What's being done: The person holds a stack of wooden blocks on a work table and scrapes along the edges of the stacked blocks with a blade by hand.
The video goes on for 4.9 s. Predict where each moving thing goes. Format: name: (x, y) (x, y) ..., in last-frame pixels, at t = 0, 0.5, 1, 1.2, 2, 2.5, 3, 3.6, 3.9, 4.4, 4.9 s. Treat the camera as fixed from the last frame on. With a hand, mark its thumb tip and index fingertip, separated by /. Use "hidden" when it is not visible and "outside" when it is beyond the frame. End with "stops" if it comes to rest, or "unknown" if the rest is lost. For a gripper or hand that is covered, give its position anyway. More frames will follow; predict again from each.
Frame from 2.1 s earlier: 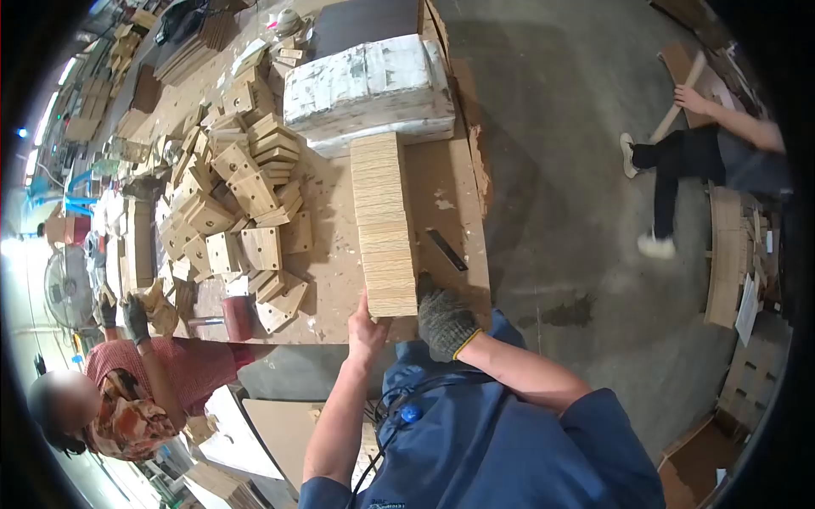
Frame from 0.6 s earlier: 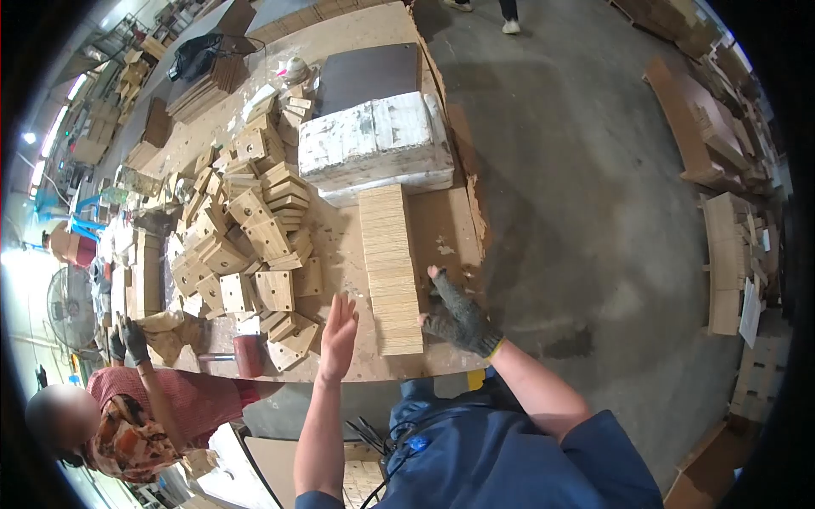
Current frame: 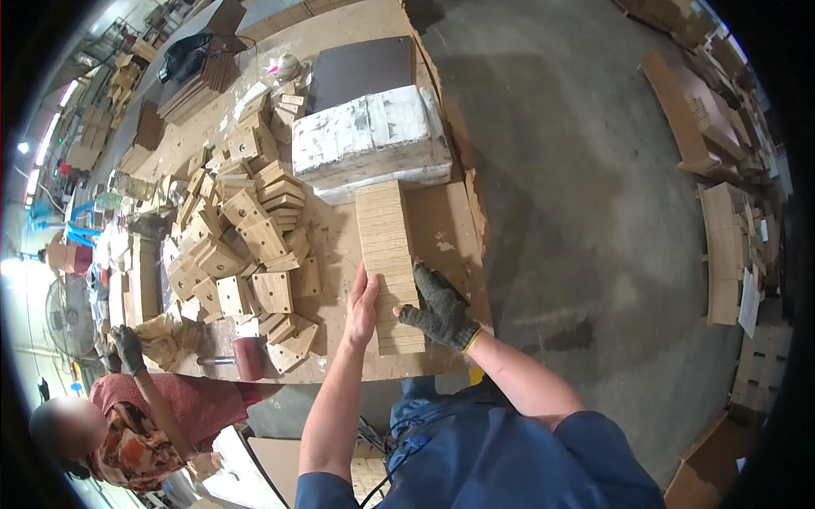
left hand: (376, 275)/(372, 256) (375, 273)/(373, 255) (372, 273)/(371, 254) (370, 273)/(376, 257) (385, 306)/(385, 288) (385, 318)/(374, 292) (393, 329)/(382, 304) (407, 361)/(374, 320) (402, 350)/(379, 316) (397, 350)/(383, 316) (398, 344)/(385, 319)
right hand: (396, 311)/(413, 263) (397, 309)/(416, 262) (401, 319)/(423, 265) (395, 323)/(418, 270) (403, 351)/(422, 292) (417, 360)/(435, 299) (429, 343)/(429, 310) (428, 342)/(430, 306) (425, 342)/(423, 312) stops

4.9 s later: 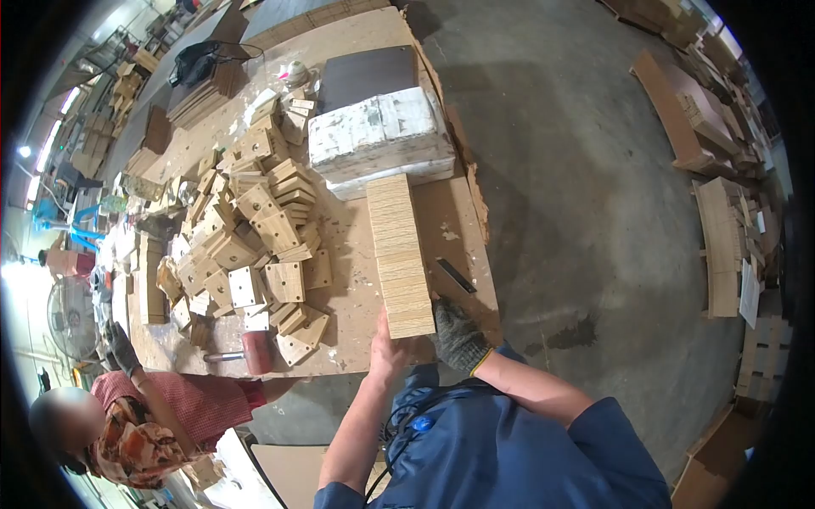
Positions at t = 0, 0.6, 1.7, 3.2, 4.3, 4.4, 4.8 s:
left hand: (408, 331)/(395, 306) (421, 330)/(393, 297) (413, 333)/(394, 295) (408, 333)/(395, 314) (411, 334)/(417, 333) (412, 334)/(418, 332) (420, 331)/(429, 343)
right hand: (432, 329)/(434, 297) (430, 327)/(435, 295) (432, 329)/(436, 293) (428, 330)/(438, 291) (465, 279)/(466, 271) (465, 279)/(465, 268) (469, 280)/(470, 274)

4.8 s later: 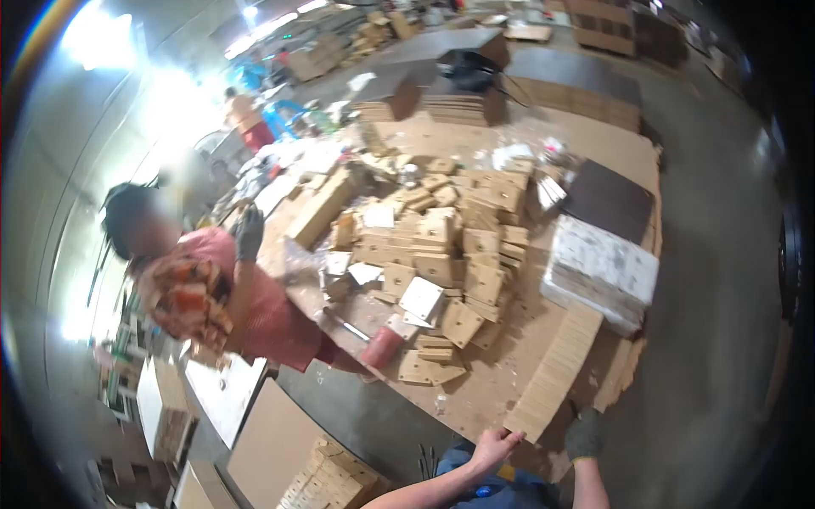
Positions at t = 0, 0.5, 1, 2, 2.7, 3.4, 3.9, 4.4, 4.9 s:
dark metal scraper blade: (574, 411) (611, 326) (607, 322) (606, 317) hidden hidden (595, 348) (593, 370) (550, 445)
right hand: (579, 420)/(583, 416) (620, 339)/(617, 326) (613, 334)/(611, 322) (604, 340)/(603, 338) (593, 375)/(589, 367) (592, 370)/(590, 364) (591, 371)/(589, 359) (596, 378)/(592, 369) (569, 433)/(566, 429)

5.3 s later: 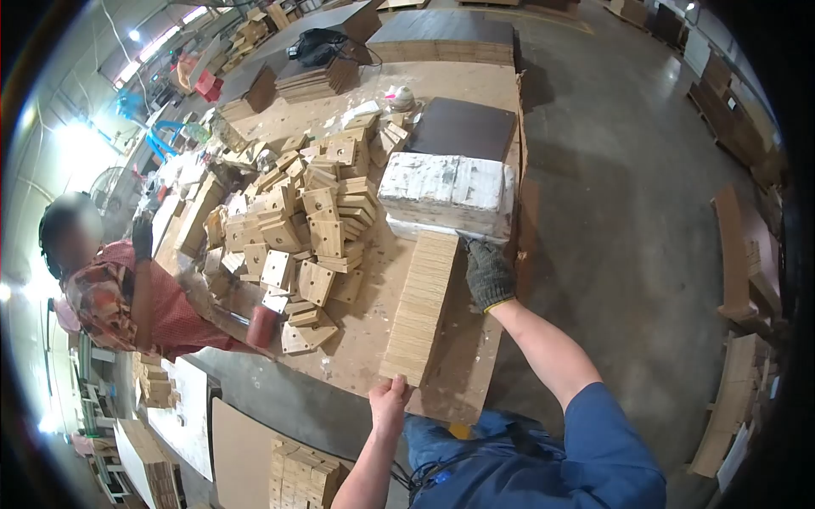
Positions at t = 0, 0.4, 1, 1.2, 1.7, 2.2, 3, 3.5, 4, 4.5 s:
dark metal scraper blade: (465, 238) (439, 373) (457, 275) hidden hidden hidden hidden (441, 322) (426, 358) (440, 346)
right hand: (475, 252)/(470, 243) (451, 343)/(445, 335) (463, 301)/(456, 293) (451, 342)/(444, 334) (451, 339)/(445, 327) (447, 373)/(439, 359) (444, 369)/(433, 354) (447, 338)/(442, 323) (443, 368)/(438, 356) (446, 365)/(444, 353)

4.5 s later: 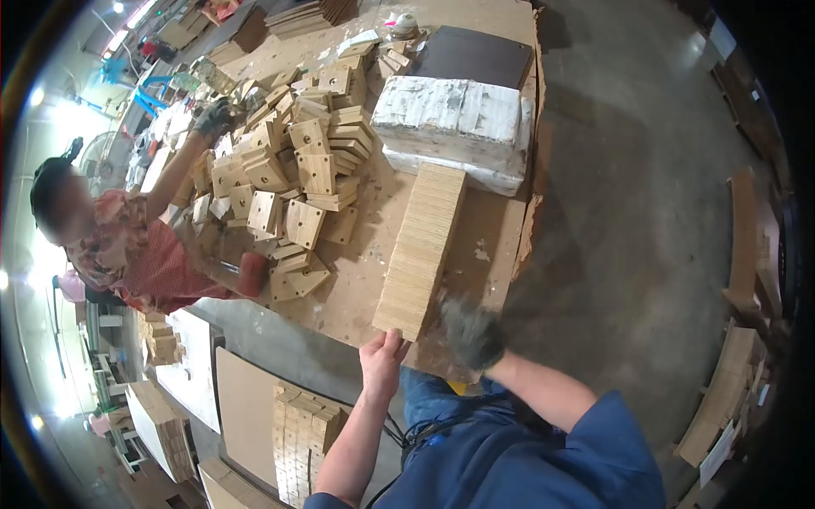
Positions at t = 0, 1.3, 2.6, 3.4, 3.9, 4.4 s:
dark metal scraper blade: (441, 296) (413, 347) (468, 234) (476, 245) (481, 253) (481, 253)
right hand: (447, 319)/(444, 305) (431, 350)/(423, 335) (477, 266)/(478, 244) (400, 226)/(422, 183) (402, 244)/(436, 202) (411, 302)/(443, 265)

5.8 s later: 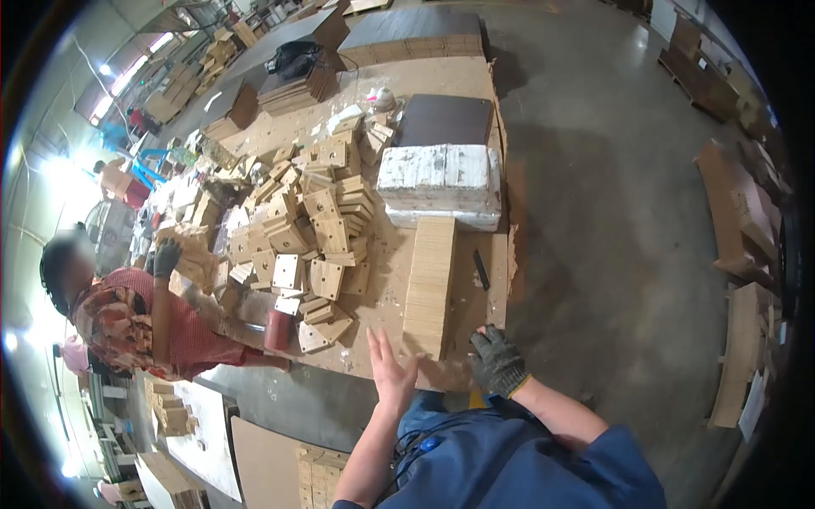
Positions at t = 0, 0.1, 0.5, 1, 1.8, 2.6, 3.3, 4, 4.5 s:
long stack of wooden blocks: (429, 288) (429, 288) (428, 289) (427, 284) (429, 284) (427, 270) (427, 270) (430, 268) (435, 261)
small bunch of wooden blocks: hidden hidden hidden hidden (416, 347) (409, 356) (414, 354) (409, 355) (409, 362)
left hand: (421, 354)/(384, 330) (428, 364)/(400, 324) (426, 361)/(424, 325) (429, 367)/(424, 329) (423, 364)/(428, 333) (410, 376)/(407, 342) (388, 368)/(382, 357) (421, 325)/(437, 286) (432, 323)/(440, 280)
right hand: (473, 354)/(473, 335) (482, 356)/(484, 337) (483, 357)/(488, 337) (463, 357)/(467, 343) (465, 357)/(470, 344) (439, 386)/(464, 336) (424, 370)/(417, 334) (431, 369)/(449, 322) (440, 353)/(450, 319)

